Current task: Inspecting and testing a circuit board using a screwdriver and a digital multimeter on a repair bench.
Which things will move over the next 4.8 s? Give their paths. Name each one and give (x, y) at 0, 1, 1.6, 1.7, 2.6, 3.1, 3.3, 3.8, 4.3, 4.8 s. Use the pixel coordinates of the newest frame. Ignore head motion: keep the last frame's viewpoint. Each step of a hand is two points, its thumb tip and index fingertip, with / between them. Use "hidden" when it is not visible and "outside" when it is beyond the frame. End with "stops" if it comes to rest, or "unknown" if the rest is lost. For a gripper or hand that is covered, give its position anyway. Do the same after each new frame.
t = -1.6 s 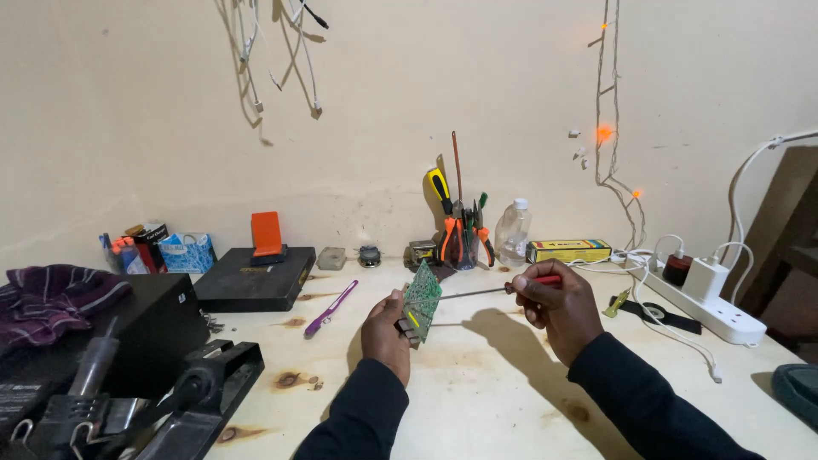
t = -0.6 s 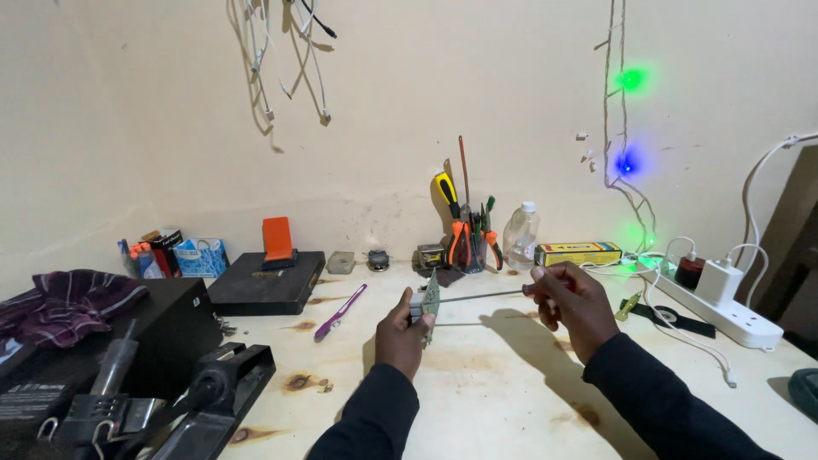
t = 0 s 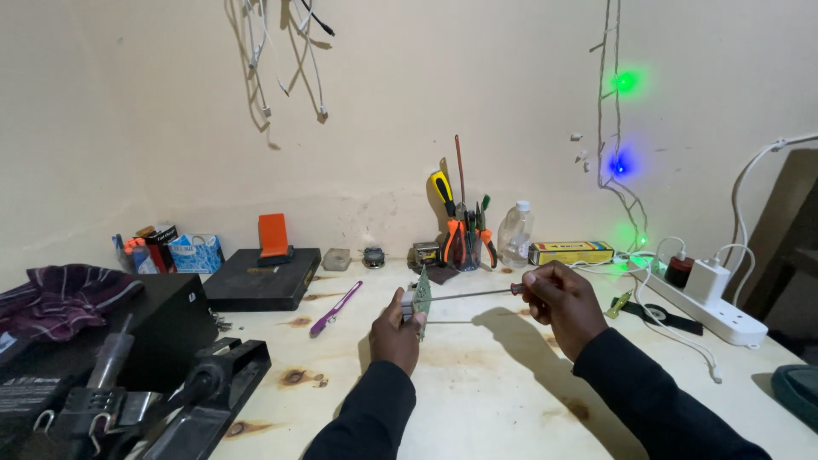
right hand: (527, 275)/(526, 282) (524, 280)/(525, 291) (534, 270)/(527, 276) (531, 273)/(526, 273) (538, 266)/(526, 275) (537, 266)/(526, 276) (531, 276)/(526, 263) (534, 279)/(530, 265) (534, 281)/(532, 263) (531, 288)/(532, 270)

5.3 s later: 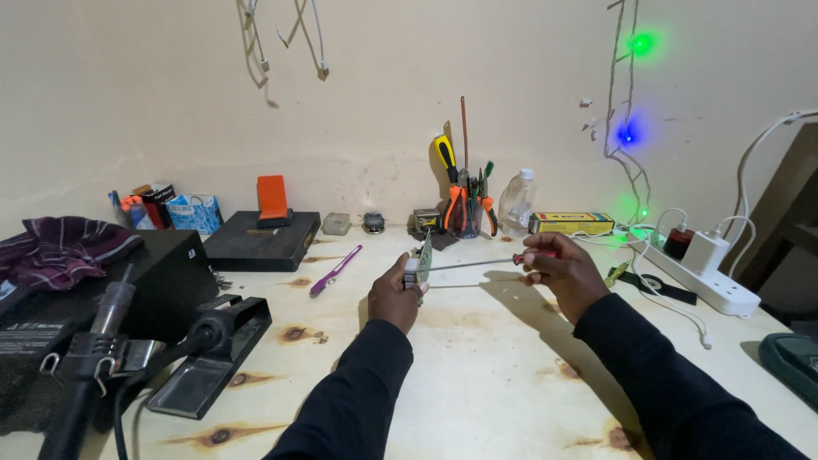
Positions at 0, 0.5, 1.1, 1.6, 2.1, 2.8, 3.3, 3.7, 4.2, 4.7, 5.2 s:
left hand: (425, 284)/(404, 255) (426, 283)/(406, 254) (428, 283)/(407, 254) (428, 284)/(407, 255) (428, 283)/(407, 254) (428, 282)/(407, 255) (428, 283)/(407, 256) (428, 283)/(407, 255) (430, 281)/(406, 247) (421, 279)/(422, 251) (415, 274)/(421, 262)

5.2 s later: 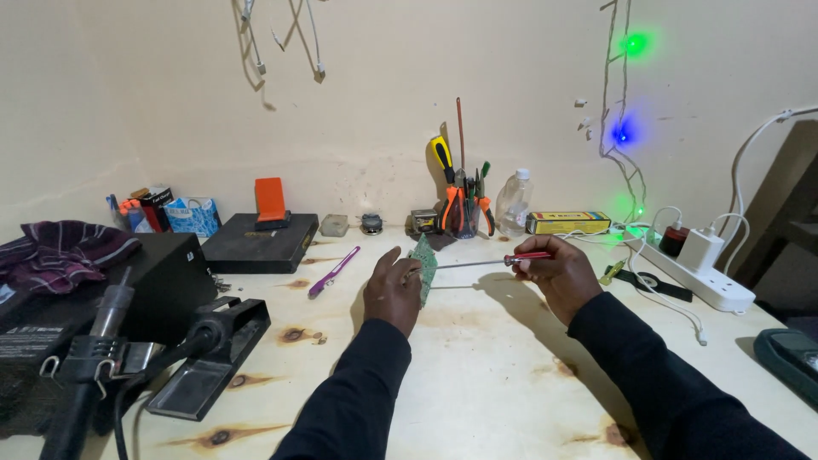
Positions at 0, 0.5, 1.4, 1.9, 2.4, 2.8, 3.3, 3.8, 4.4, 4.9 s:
right hand: (520, 265)/(523, 246) (527, 259)/(530, 243) (519, 261)/(519, 251) (515, 262)/(516, 254) (516, 265)/(517, 255) (516, 272)/(516, 258) (521, 272)/(521, 259) (513, 245)/(517, 253) (514, 254)/(518, 237) (518, 249)/(516, 233)

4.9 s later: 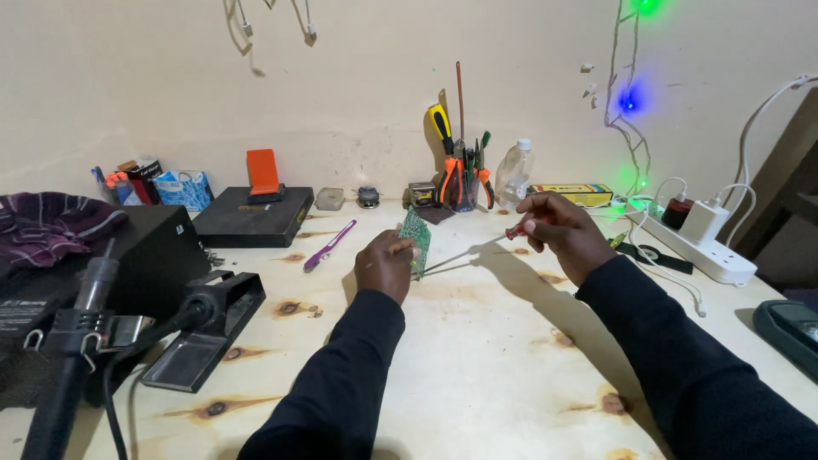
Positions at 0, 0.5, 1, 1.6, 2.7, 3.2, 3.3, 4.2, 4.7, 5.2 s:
right hand: (520, 223)/(518, 207) (515, 237)/(517, 218) (519, 240)/(521, 220) (532, 223)/(525, 234) (527, 240)/(526, 225) (517, 224)/(520, 232) (530, 220)/(527, 229) (528, 227)/(526, 218) (525, 242)/(528, 219) (535, 224)/(535, 214)

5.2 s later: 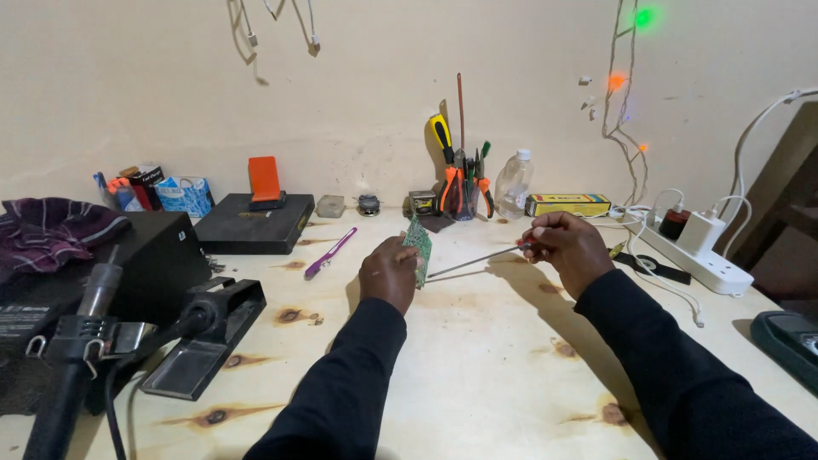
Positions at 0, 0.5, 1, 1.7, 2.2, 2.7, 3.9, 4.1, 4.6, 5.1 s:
green circuit board: (418, 249) (419, 250) (423, 247) (429, 238) (428, 238) (431, 239) (428, 237) (430, 237) (427, 244) (424, 234)
red-handled screwdriver: (507, 250) (517, 245) (512, 244) (498, 244) (465, 271) (438, 273) stops
left hand: (418, 255)/(419, 250) (414, 257)/(417, 253) (425, 260)/(430, 252) (434, 260)/(441, 260) (433, 258)/(436, 257) (439, 265)/(444, 261) (436, 274)/(438, 273) (438, 274)/(439, 273) (424, 271)/(428, 248) (424, 260)/(413, 242)
right hand: (534, 231)/(535, 221) (546, 228)/(546, 222) (543, 229)/(542, 224) (525, 246)/(525, 243) (497, 280)/(494, 274) (445, 262)/(447, 262) (224, 344)/(222, 342) (200, 356)/(199, 353) (422, 249)/(421, 244) (488, 269)/(487, 262)

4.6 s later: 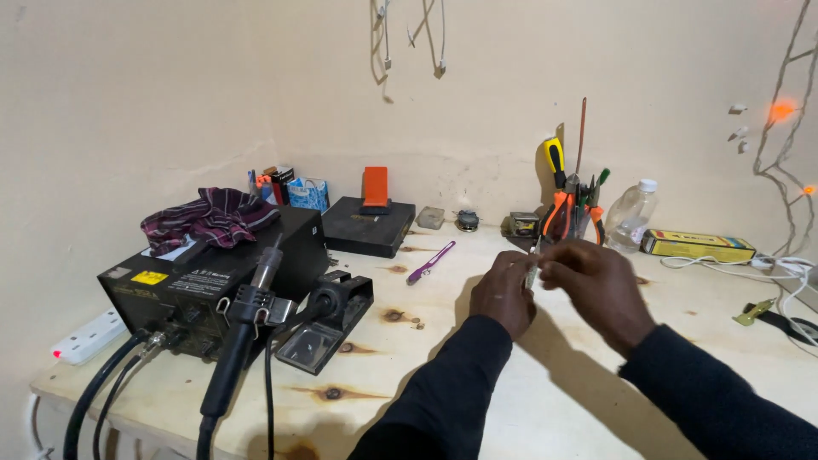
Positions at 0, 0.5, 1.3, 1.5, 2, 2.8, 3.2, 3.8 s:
green circuit board: (533, 264) (530, 253) (587, 263) (595, 262) (593, 258) (605, 258) stops
left hand: (527, 291)/(533, 268) (528, 280)/(517, 260) (573, 320)/(566, 293) (583, 316)/(576, 292) (584, 312)/(581, 295) (590, 312)/(579, 285) stops
right hand: (537, 269)/(534, 263) (598, 299)/(596, 292) (593, 274)/(576, 283) (601, 276)/(578, 273) (607, 276)/(579, 270) (621, 290)/(608, 283) stops

